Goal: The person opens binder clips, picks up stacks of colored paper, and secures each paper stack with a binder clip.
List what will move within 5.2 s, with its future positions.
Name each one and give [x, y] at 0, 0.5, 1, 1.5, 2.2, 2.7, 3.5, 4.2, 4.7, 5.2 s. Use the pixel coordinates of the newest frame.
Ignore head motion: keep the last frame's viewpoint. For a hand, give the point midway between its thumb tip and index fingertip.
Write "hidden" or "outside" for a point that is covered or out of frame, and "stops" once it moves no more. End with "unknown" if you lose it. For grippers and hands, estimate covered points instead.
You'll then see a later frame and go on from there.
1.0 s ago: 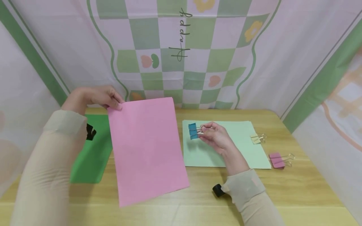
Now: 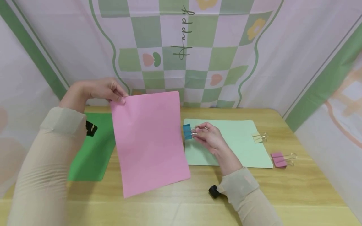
blue binder clip: [187, 132] [185, 133] [182, 133] [180, 134] [178, 135] [178, 135] [176, 137] [177, 140] stops
right hand: [204, 129] [202, 130] [198, 131] [195, 131] [195, 131] [194, 131] [192, 135] [193, 139] [192, 140] [191, 141]

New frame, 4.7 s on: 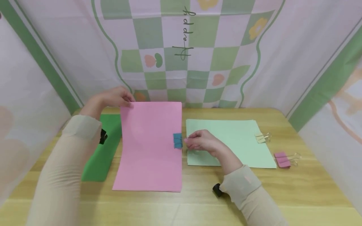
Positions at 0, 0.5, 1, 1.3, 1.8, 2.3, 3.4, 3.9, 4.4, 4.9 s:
left hand: [142, 106] [144, 107] [145, 110] [145, 111] [145, 112] [147, 113] [143, 116] [133, 117] [127, 123] [121, 126]
right hand: [194, 140] [193, 142] [191, 143] [191, 143] [191, 144] [190, 144] [202, 137] [212, 135] [229, 134] [262, 129]

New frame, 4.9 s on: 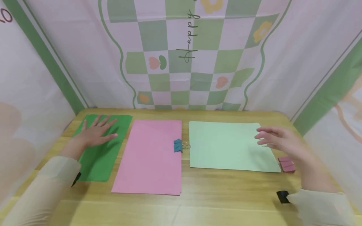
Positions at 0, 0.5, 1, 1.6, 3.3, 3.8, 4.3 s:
left hand: [125, 127] [116, 129] [107, 134] [102, 136] unknown
right hand: [266, 132] [291, 134] [300, 140] [303, 151] unknown

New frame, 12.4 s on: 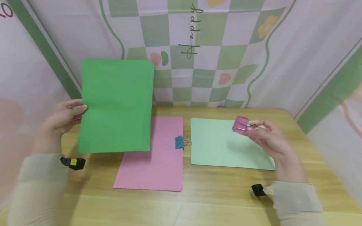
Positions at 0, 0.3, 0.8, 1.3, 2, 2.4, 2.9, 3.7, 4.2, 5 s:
dark green paper stack: hidden [131, 106] [147, 111] [160, 111] [169, 113] [174, 113] [179, 117] [180, 119] [179, 121] [164, 119]
pink binder clip: [241, 125] [234, 124] [223, 124] [213, 126] [207, 128] [206, 129] [208, 127] [210, 126] [210, 126] [195, 122]
right hand: [259, 129] [251, 128] [240, 127] [230, 128] [224, 129] [222, 129] [224, 128] [225, 125] [224, 125] [226, 121]

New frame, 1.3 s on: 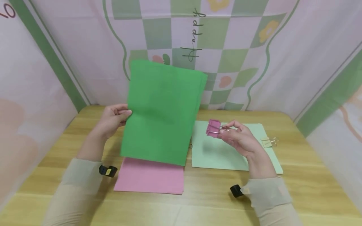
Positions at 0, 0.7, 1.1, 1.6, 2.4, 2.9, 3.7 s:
dark green paper stack: [161, 113] [171, 115] [176, 115] [180, 119] [181, 121] [180, 123] [165, 121]
pink binder clip: [214, 128] [208, 130] [207, 131] [209, 129] [212, 128] [211, 129] [196, 124]
left hand: [140, 110] [149, 113] [153, 114] [157, 115] [158, 120] [159, 120] [144, 118]
right hand: [231, 131] [225, 132] [224, 132] [225, 131] [227, 128] [225, 127] [227, 124]

